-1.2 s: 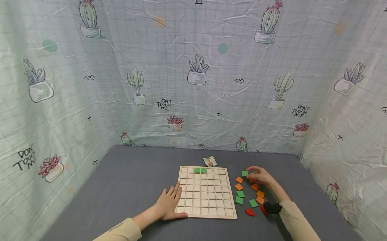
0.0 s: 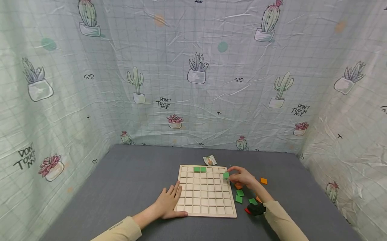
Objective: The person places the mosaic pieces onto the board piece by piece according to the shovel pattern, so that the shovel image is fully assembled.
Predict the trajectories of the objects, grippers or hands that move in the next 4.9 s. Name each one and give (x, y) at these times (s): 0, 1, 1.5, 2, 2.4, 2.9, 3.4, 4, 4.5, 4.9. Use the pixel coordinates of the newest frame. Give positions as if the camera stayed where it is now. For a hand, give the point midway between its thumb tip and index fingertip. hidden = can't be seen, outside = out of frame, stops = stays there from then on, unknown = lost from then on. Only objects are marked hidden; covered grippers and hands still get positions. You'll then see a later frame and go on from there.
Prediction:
green square tile: (226, 175) (212, 173) (210, 169) stops
right hand: (227, 176) (213, 172) (211, 169) (211, 170) (211, 170) (210, 170) (211, 170) (211, 170) (215, 170) (221, 171)

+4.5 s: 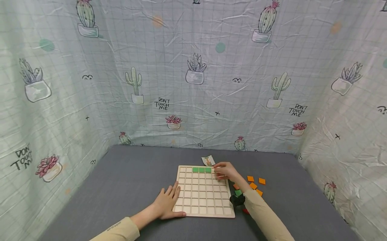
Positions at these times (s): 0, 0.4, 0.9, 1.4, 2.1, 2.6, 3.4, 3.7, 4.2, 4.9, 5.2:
right hand: (213, 170) (219, 171) (230, 175) (242, 179) (263, 185) stops

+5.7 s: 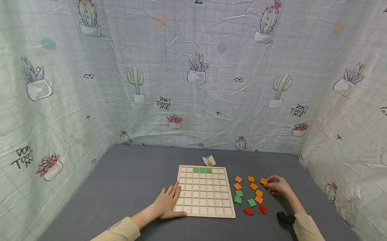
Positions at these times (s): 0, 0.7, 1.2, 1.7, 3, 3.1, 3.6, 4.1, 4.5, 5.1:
orange square tile: (264, 181) (262, 182) (255, 183) (236, 179) (205, 174) stops
right hand: (265, 184) (264, 185) (256, 185) (237, 181) (205, 176) stops

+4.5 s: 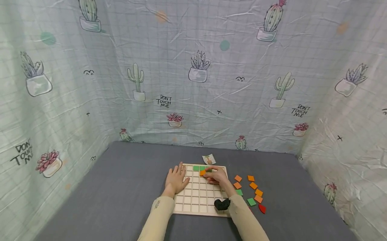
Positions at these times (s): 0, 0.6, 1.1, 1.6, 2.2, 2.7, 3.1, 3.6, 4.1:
right hand: (204, 173) (204, 173) (203, 174) (203, 174) (203, 174) (207, 173) (215, 172) (230, 177) (245, 180)

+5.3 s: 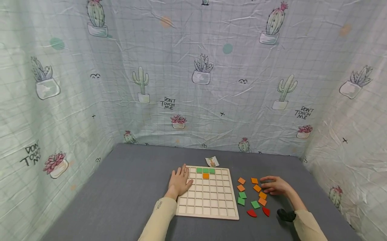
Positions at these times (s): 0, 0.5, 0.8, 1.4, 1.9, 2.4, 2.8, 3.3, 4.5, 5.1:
orange square tile: (255, 181) (255, 181) (254, 180) (255, 180) (256, 180) (256, 180) (257, 181) (258, 180) (256, 181) (247, 180)
right hand: (260, 184) (256, 181) (256, 181) (257, 181) (257, 182) (258, 182) (260, 182) (260, 182) (258, 183) (248, 181)

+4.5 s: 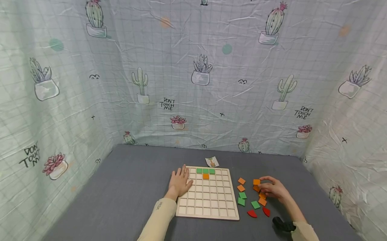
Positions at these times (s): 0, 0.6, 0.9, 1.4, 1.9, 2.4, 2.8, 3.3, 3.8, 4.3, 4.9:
orange square tile: (256, 181) (246, 180) (238, 182) (228, 182) (218, 182) (210, 180) (208, 180) (207, 182) stops
right hand: (258, 183) (248, 182) (240, 183) (229, 183) (220, 182) (212, 180) (209, 181) stops

